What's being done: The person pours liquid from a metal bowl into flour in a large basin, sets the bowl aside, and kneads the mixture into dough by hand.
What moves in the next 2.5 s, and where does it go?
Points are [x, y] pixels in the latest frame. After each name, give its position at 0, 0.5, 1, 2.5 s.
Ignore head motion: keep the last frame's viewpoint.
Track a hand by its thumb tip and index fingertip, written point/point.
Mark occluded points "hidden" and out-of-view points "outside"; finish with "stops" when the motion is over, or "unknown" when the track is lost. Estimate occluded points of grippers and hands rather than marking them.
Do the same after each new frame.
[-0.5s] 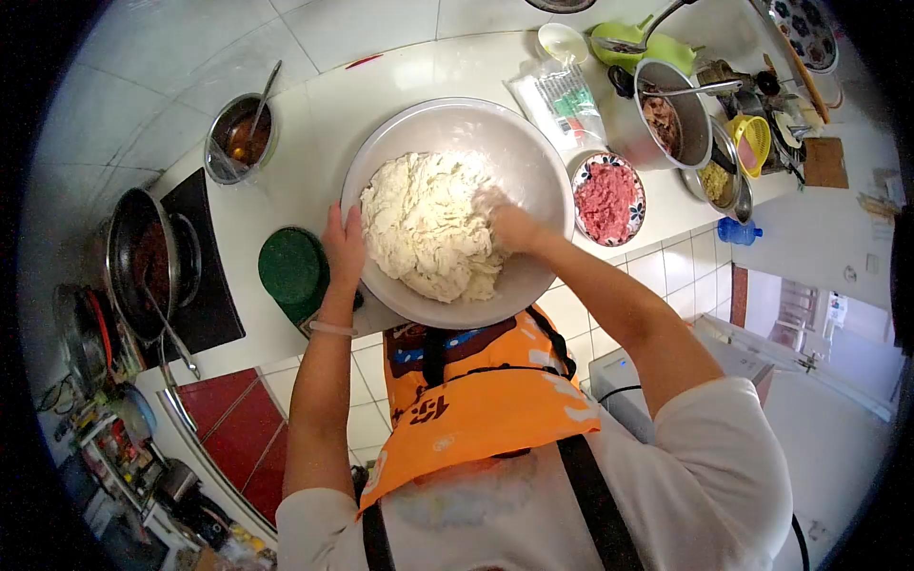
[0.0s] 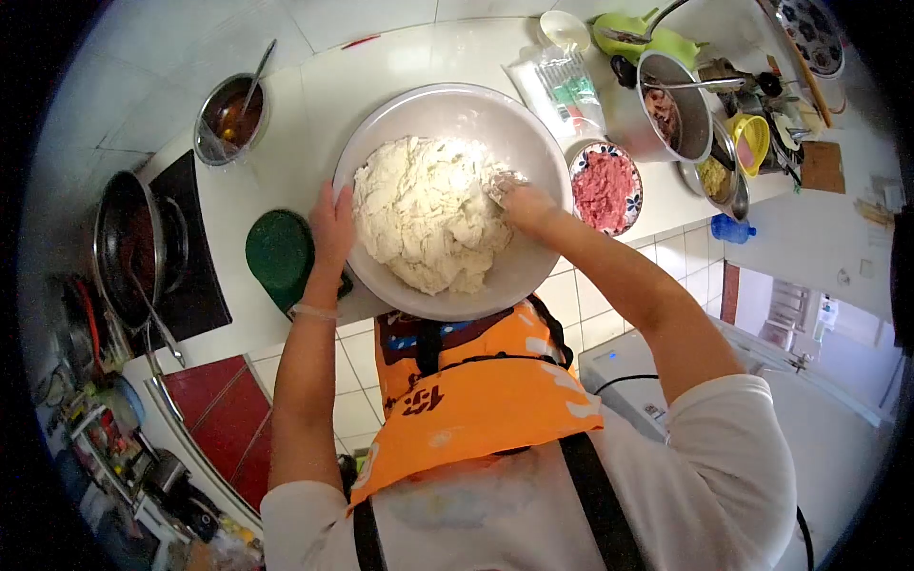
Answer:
right hand: [506, 221]/[502, 213] [503, 231]/[495, 218] [507, 243]/[505, 235] [466, 258]/[479, 243]

